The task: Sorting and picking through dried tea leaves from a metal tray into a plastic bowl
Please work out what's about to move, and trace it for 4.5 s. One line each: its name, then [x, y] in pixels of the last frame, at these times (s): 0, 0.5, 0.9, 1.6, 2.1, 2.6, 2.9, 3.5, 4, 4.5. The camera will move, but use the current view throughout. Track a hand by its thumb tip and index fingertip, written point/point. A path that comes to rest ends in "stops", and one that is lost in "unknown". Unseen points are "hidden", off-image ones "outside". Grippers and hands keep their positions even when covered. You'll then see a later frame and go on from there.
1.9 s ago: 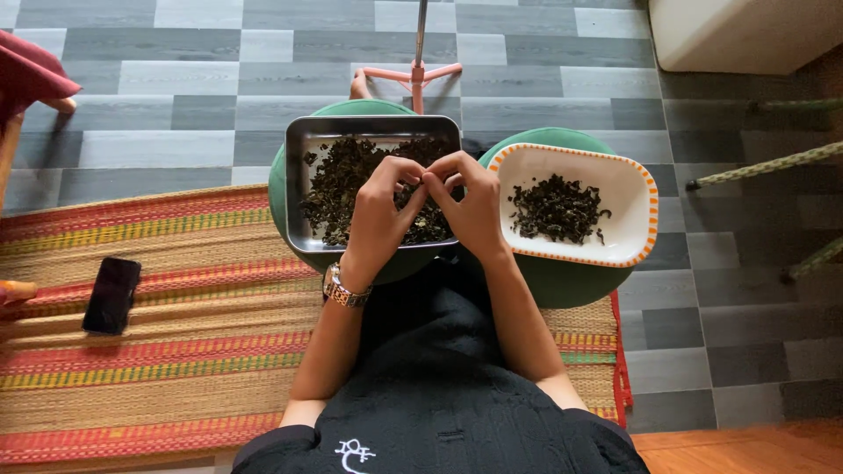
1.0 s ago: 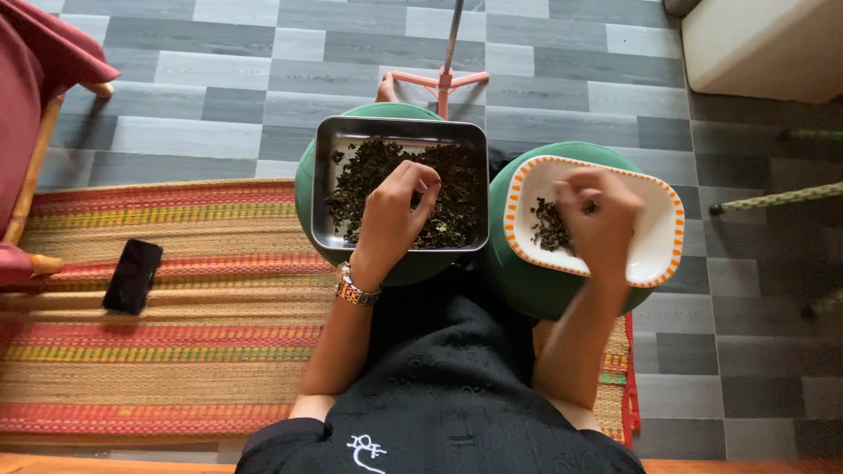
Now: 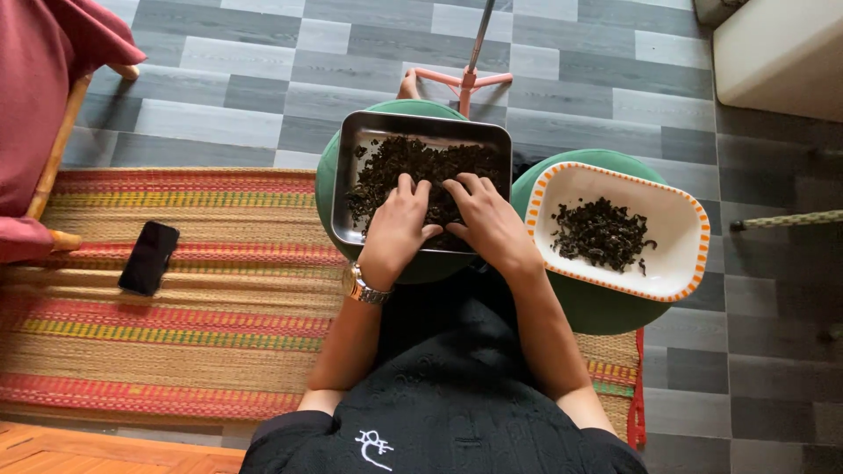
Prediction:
clump of dried tea leaves: [439, 204] [437, 192] [437, 180] [443, 181] [444, 180] [444, 179] [446, 178] [448, 184] hidden hidden
left hand: [439, 233]/[424, 194] [437, 215]/[436, 180] [431, 190]/[438, 160] [438, 186]/[438, 173] [440, 186]/[438, 175] [442, 184]/[439, 174] [443, 186]/[439, 179] [448, 190]/[445, 183] [439, 213]/[421, 195] [434, 209]/[435, 192]
right hand: [454, 231]/[447, 182] [448, 208]/[437, 180] [447, 189]/[441, 165] [447, 187]/[445, 166] [453, 184]/[447, 171] [452, 182]/[450, 172] [452, 182]/[452, 170] [451, 188]/[454, 181] [444, 218]/[446, 180] [445, 205]/[440, 189]

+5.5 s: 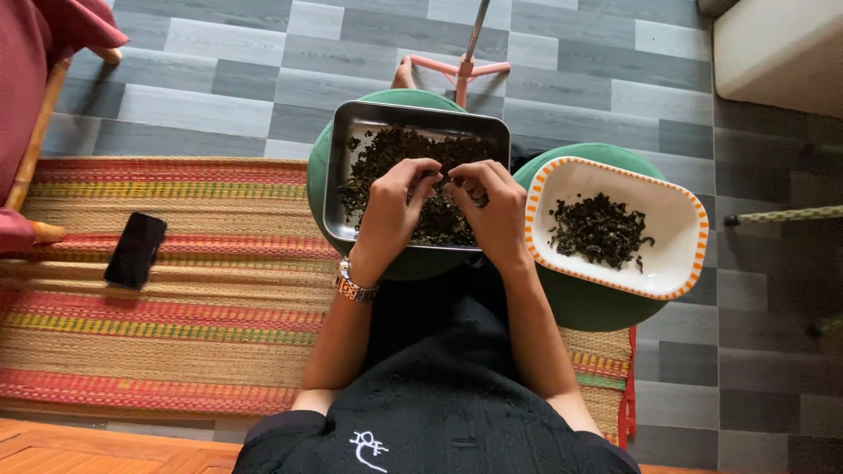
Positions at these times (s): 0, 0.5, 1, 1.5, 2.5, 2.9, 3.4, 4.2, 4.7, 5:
left hand: [435, 175]/[441, 165] [444, 179]/[444, 175] [448, 180]/[435, 191] [439, 188]/[428, 196] [435, 206]/[432, 192] [431, 201]/[431, 194] [427, 194]/[428, 191] [434, 205]/[429, 204] [429, 195]/[424, 194] [432, 204]/[428, 189]
right hand: [447, 183]/[451, 172] [451, 181]/[448, 176] [445, 203]/[457, 183] [445, 210]/[447, 195] [442, 200]/[445, 187] [440, 205]/[440, 187] [448, 195]/[444, 192] [439, 197]/[442, 196] [436, 212]/[438, 185] [438, 206]/[439, 194]

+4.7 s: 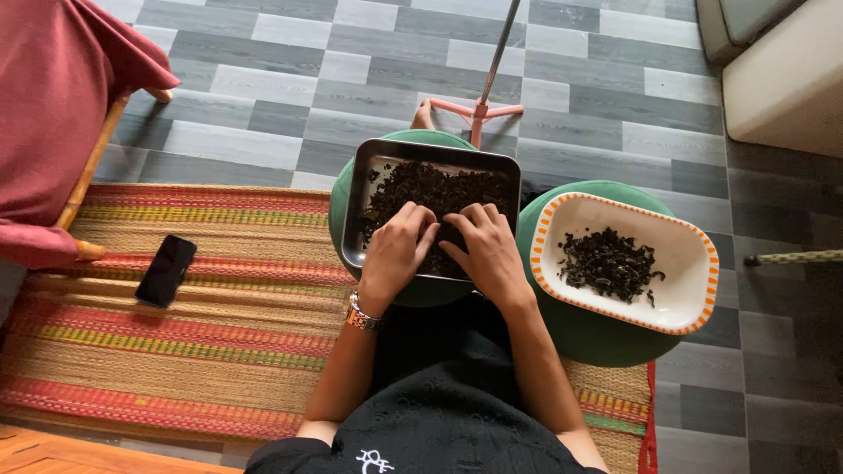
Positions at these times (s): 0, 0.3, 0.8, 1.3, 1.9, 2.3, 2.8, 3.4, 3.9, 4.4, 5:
pinch of dried tea leaves: hidden hidden hidden hidden hidden hidden hidden [438, 216] [437, 214] [438, 213] [464, 217]
left hand: [439, 227]/[434, 226] [441, 235]/[438, 221] [441, 239]/[440, 229] [439, 232]/[441, 224] [423, 215]/[423, 213] [429, 222]/[420, 222] [429, 223]/[424, 214] [438, 226]/[436, 218] stops
right hand: [445, 243]/[447, 218] [447, 237]/[448, 226] [444, 238]/[446, 227] [447, 238]/[446, 226] [459, 228]/[454, 224] [449, 231]/[456, 197] [439, 224]/[429, 205] [444, 222]/[442, 207] [446, 218]/[440, 207] [450, 215]/[440, 203] [468, 220]/[464, 214]

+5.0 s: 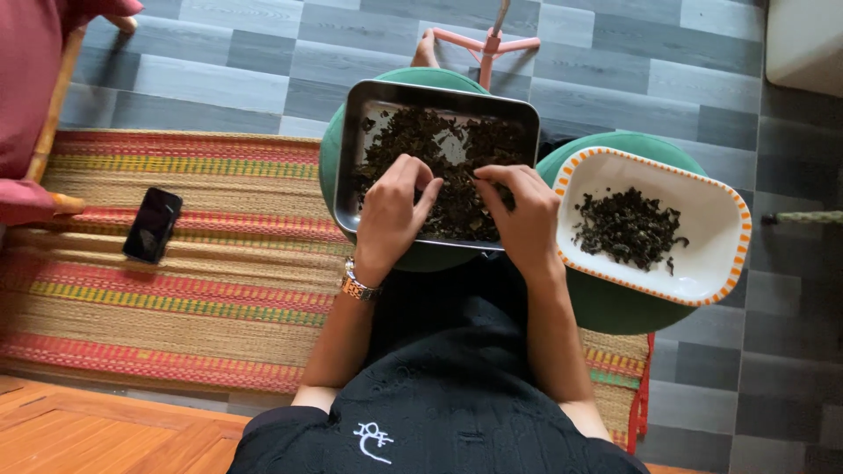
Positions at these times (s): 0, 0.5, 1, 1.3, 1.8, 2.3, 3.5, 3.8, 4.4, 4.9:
left hand: [442, 180]/[429, 183] [435, 182]/[427, 156] [430, 183]/[429, 176] [434, 183]/[434, 179] [435, 187]/[435, 175] [447, 203]/[442, 186] [436, 184]/[439, 180] [437, 184]/[440, 181] [441, 187]/[441, 184] [450, 186]/[449, 184]
right hand: [479, 180]/[475, 173] [598, 203]/[599, 195] [571, 226]/[582, 205] [460, 220]/[462, 187] [456, 201]/[455, 184] [475, 183]/[474, 167] [471, 192]/[469, 180] [468, 189]/[466, 186] [463, 188]/[462, 184] [463, 183]/[458, 176]

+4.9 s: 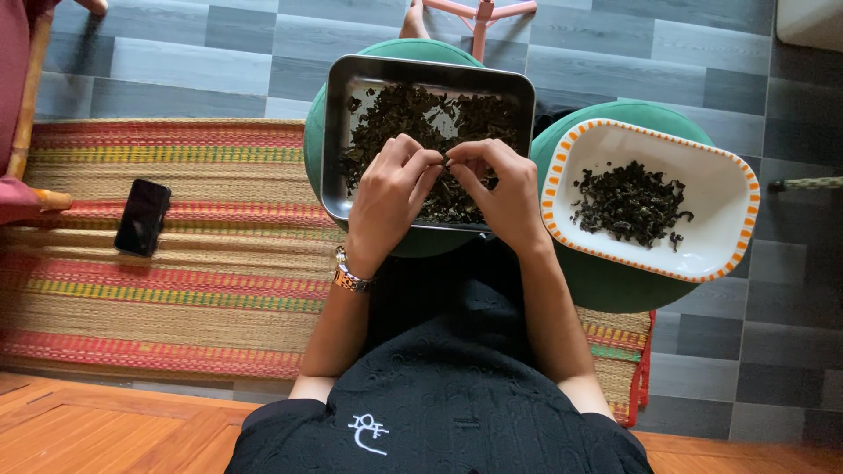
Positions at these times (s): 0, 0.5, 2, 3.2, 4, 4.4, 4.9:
left hand: [440, 165]/[439, 163] [440, 165]/[438, 167] [432, 179]/[427, 163] [440, 176]/[424, 174] [442, 170]/[426, 165] stops
right hand: [453, 161]/[448, 154] [450, 163]/[442, 160] [509, 200]/[511, 188] [455, 174]/[450, 152] [454, 177]/[451, 159] [454, 175]/[452, 156] [455, 177]/[452, 167]

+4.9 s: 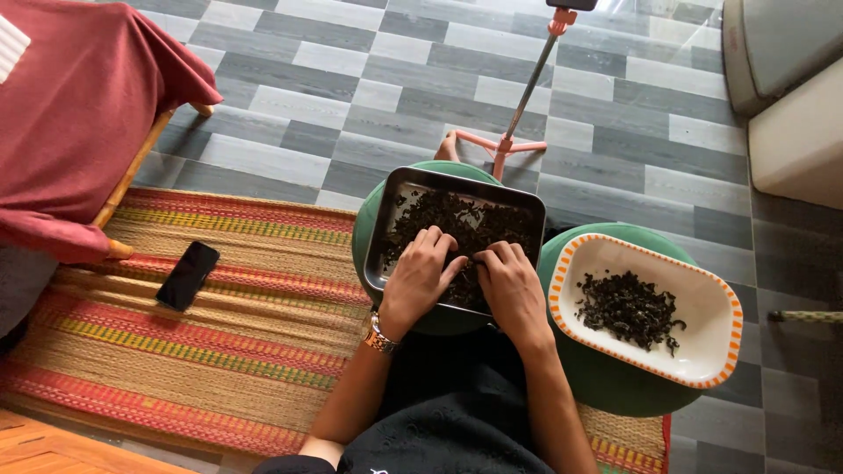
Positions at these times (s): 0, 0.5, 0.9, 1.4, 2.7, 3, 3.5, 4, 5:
left hand: [466, 260]/[455, 252] [466, 259]/[456, 251] [445, 259]/[456, 245] [452, 254]/[455, 242] [467, 274]/[458, 255] [462, 268]/[457, 258] [465, 262]/[458, 254] stops
right hand: [477, 267]/[475, 259] [474, 261]/[472, 258] [488, 262]/[484, 251] [489, 262]/[494, 249] [519, 274]/[514, 267] [477, 273]/[476, 249] [476, 267]/[474, 255] [477, 258]/[475, 247] [475, 251]/[467, 244]

